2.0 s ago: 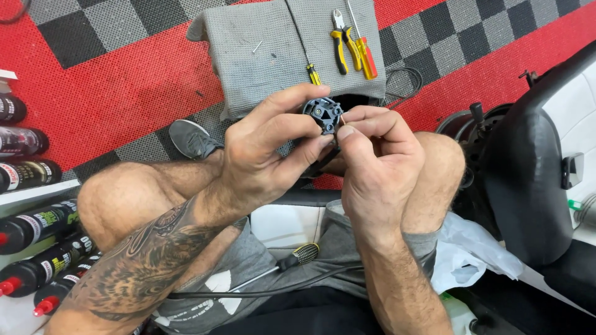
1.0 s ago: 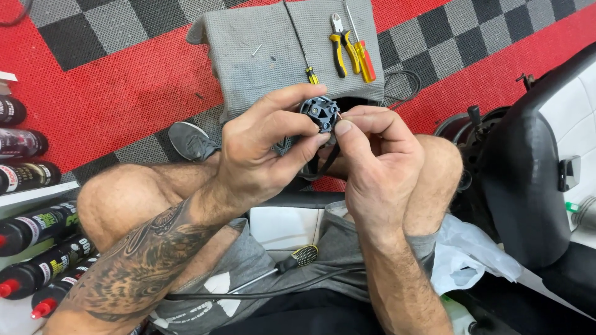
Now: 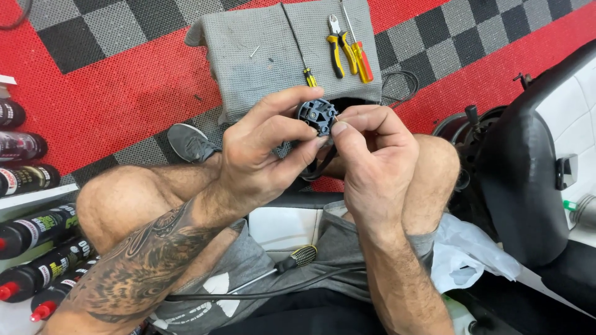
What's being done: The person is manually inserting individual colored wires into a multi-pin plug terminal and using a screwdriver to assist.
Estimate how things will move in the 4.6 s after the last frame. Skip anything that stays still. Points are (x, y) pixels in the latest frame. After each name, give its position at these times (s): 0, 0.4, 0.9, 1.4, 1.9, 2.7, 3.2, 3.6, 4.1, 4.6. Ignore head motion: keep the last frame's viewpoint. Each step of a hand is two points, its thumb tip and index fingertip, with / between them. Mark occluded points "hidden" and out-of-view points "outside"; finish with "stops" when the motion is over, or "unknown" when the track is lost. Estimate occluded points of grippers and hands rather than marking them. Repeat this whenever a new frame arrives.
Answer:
round dark gray plug terminal: (318, 116) (311, 108) (314, 113) (316, 119) (325, 142) (313, 131) (324, 137) (327, 146) (334, 156) (312, 122)
power cord's blue and brown wires: (332, 131) (332, 122) (334, 124) (336, 128) (342, 156) (342, 157) (326, 170) (335, 181) (341, 188) (331, 151)
left hand: (320, 139)/(313, 135) (313, 132)/(306, 127) (310, 135)/(306, 132) (313, 141)/(304, 141) (310, 166)/(308, 162) (320, 157)/(305, 158) (322, 161)/(305, 153) (328, 168)/(307, 168) (328, 178)/(319, 179) (320, 147)/(302, 147)
right hand: (341, 124)/(346, 133) (336, 128)/(337, 113) (339, 132)/(334, 132) (338, 137)/(343, 131) (350, 149)/(350, 145) (344, 160)/(352, 157) (357, 171)/(339, 156) (347, 181)/(358, 192) (362, 190)/(375, 203) (325, 162)/(328, 150)

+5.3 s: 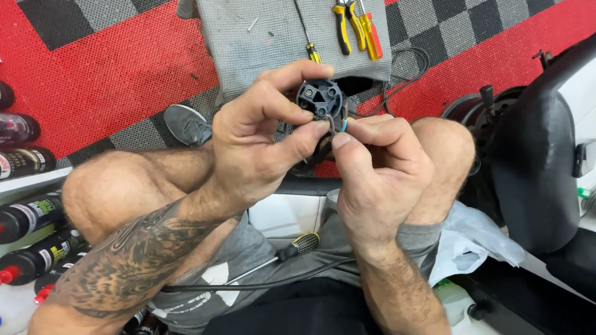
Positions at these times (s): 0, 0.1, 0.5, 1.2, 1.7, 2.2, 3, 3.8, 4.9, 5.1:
round dark gray plug terminal: (319, 98) (317, 96) (314, 98) (319, 99) (320, 99) (317, 98) (319, 104) (327, 119) (305, 87) (305, 89)
power cord's blue and brown wires: (344, 126) (342, 123) (337, 121) (343, 118) (343, 115) (341, 109) (325, 139) (337, 148) (333, 107) (331, 108)
left hand: (324, 129)/(304, 126) (324, 126)/(303, 126) (324, 126)/(302, 128) (326, 126)/(305, 128) (327, 123)/(308, 130) (324, 122)/(306, 128) (319, 126)/(298, 125) (318, 137)/(301, 151) (313, 116)/(293, 116) (316, 116)/(297, 119)
right hand: (343, 134)/(351, 134) (342, 133)/(349, 134) (340, 129)/(344, 131) (349, 129)/(353, 128) (348, 125)/(353, 121) (347, 114)/(348, 112) (352, 124)/(342, 114) (354, 140)/(368, 164) (333, 114)/(340, 101) (333, 113)/(335, 106)

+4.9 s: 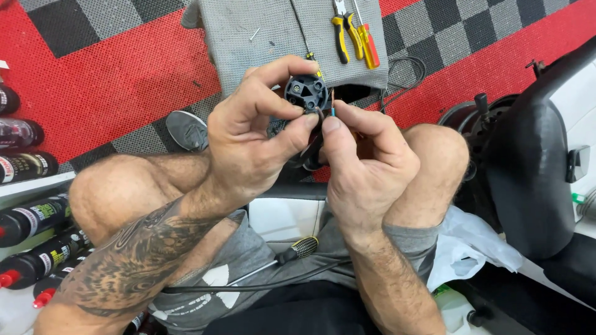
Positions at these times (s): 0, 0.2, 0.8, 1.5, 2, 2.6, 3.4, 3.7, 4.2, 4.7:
round dark gray plug terminal: (306, 93) (306, 95) (306, 96) (311, 98) (314, 101) (314, 105) (315, 115) (315, 113) (310, 106) (305, 96)
power cord's blue and brown wires: (332, 112) (330, 113) (327, 113) (332, 111) (335, 112) (328, 144) (330, 149) (328, 150) (324, 143) (339, 110)
left hand: (314, 120)/(294, 120) (317, 120)/(298, 122) (317, 120)/(298, 122) (321, 122)/(302, 125) (320, 124)/(303, 126) (319, 129)/(304, 132) (319, 136)/(304, 143) (319, 135)/(298, 141) (314, 129)/(297, 134) (312, 122)/(295, 124)
right hand: (333, 119)/(339, 107) (333, 117)/(335, 111) (336, 118)/(334, 114) (339, 118)/(339, 113) (343, 116)/(342, 112) (345, 146)/(348, 142) (353, 159)/(348, 166) (342, 147)/(353, 140) (373, 143)/(357, 151) (337, 116)/(355, 105)

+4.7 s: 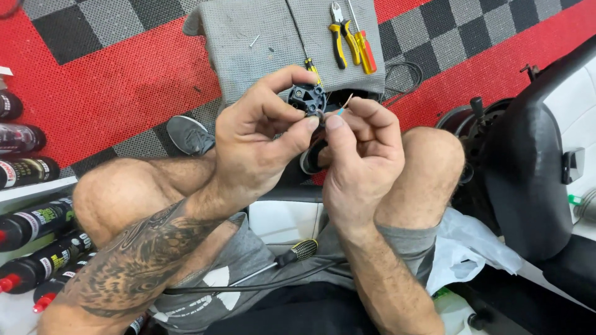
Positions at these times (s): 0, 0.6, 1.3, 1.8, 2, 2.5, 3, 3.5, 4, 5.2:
round dark gray plug terminal: (306, 99) (307, 101) (313, 105) (315, 107) (317, 108) (315, 111) (318, 111) (323, 115) (320, 127) (322, 131)
power cord's blue and brown wires: (339, 113) (328, 116) (332, 116) (335, 115) (337, 113) (334, 115) (331, 128) (333, 134) (338, 136) (338, 136)
left hand: (314, 124)/(298, 126) (316, 124)/(300, 125) (321, 128)/(305, 127) (323, 128)/(306, 128) (323, 128)/(307, 127) (314, 130)/(307, 100) (318, 126)/(320, 79) (320, 130)/(335, 91) (320, 138)/(332, 115) (320, 150)/(334, 110)
right hand: (337, 118)/(354, 108) (331, 122)/(335, 112) (337, 121)/(335, 113) (343, 122)/(341, 108) (343, 118)/(354, 107) (339, 119)/(354, 107) (336, 121)/(330, 86) (345, 116)/(353, 95) (343, 151)/(335, 140) (344, 144)/(344, 145)

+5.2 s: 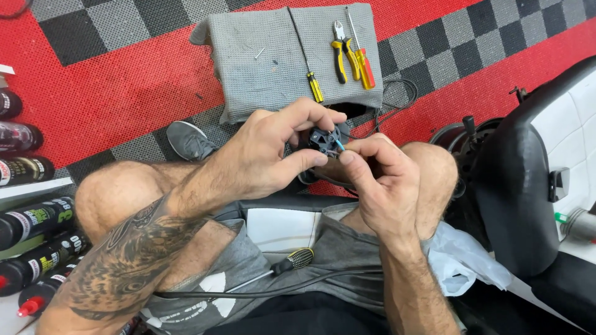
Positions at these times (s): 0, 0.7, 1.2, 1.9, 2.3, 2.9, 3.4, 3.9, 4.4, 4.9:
round dark gray plug terminal: (325, 140) (325, 145) (352, 191) (283, 231) (226, 228) (136, 238) (238, 223) (224, 252) (180, 241) (188, 244)
power cord's blue and brown wires: (340, 146) (342, 148) (355, 196) (288, 235) (232, 236) (146, 253) (244, 229) (231, 259) hidden hidden
long thin screwdriver with yellow handle: (305, 57) (305, 57) (305, 57) (305, 57) (305, 57) (305, 57) (305, 57) (307, 45) (340, 236) (335, 248)
screwdriver with thick black and yellow grip: (274, 270) (274, 270) (274, 270) (274, 270) (277, 266) (343, 84) (315, 59) (316, 65) stops
left hand: (323, 158)/(338, 121) (329, 162)/(335, 136) (360, 225)/(377, 196) (298, 237)/(299, 225) (246, 233)/(240, 221) (170, 248)/(145, 245) (256, 231)/(256, 217) (245, 259)/(249, 250) (191, 250)/(192, 221) (200, 249)/(197, 227)
right hand: (345, 154)/(345, 154) (348, 153)/(346, 159) (351, 208)/(358, 208) (341, 242)/(339, 238) (297, 263)/(294, 253) (363, 111)/(370, 97) (313, 83)/(314, 69) (319, 89)/(320, 75) (378, 256)/(383, 235) (379, 271)/(375, 246)

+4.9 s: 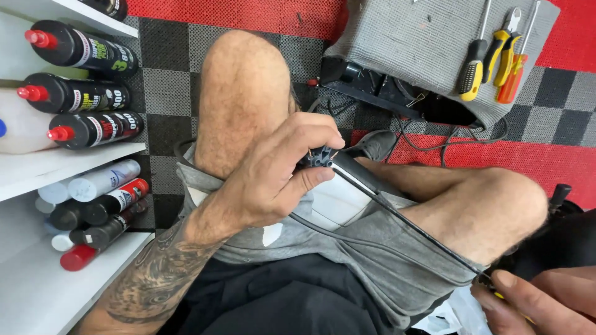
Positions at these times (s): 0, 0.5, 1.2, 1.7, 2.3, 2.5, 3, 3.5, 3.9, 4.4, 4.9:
round dark gray plug terminal: (319, 156) (322, 158) (326, 156) (323, 159) (322, 156) (320, 157) (323, 161) (327, 162) (326, 161) (330, 162) (332, 166)
long thin screwdriver with yellow handle: (436, 243) (437, 244) (438, 254) (456, 249) (445, 238) (441, 239) (425, 231) (433, 236) (424, 237) (423, 236) (431, 231)
left hand: (331, 168)/(339, 143) (331, 169)/(342, 144) (333, 167)/(343, 145) (332, 166)/(341, 144) (331, 165)/(340, 146) (331, 165)/(338, 146) (331, 170)/(340, 153) (334, 172)/(343, 153) (334, 172)/(342, 152) (335, 171)/(346, 151) (333, 176)/(348, 156)
right hand: (477, 290)/(496, 265) (472, 292)/(495, 259) (499, 317)/(505, 307) (524, 291)/(519, 273) (496, 274)/(523, 254) (475, 291)/(503, 247) (440, 256)/(469, 239) (458, 273)/(472, 254) (450, 269)/(462, 254) (445, 271)/(451, 248) (456, 254)/(471, 237)

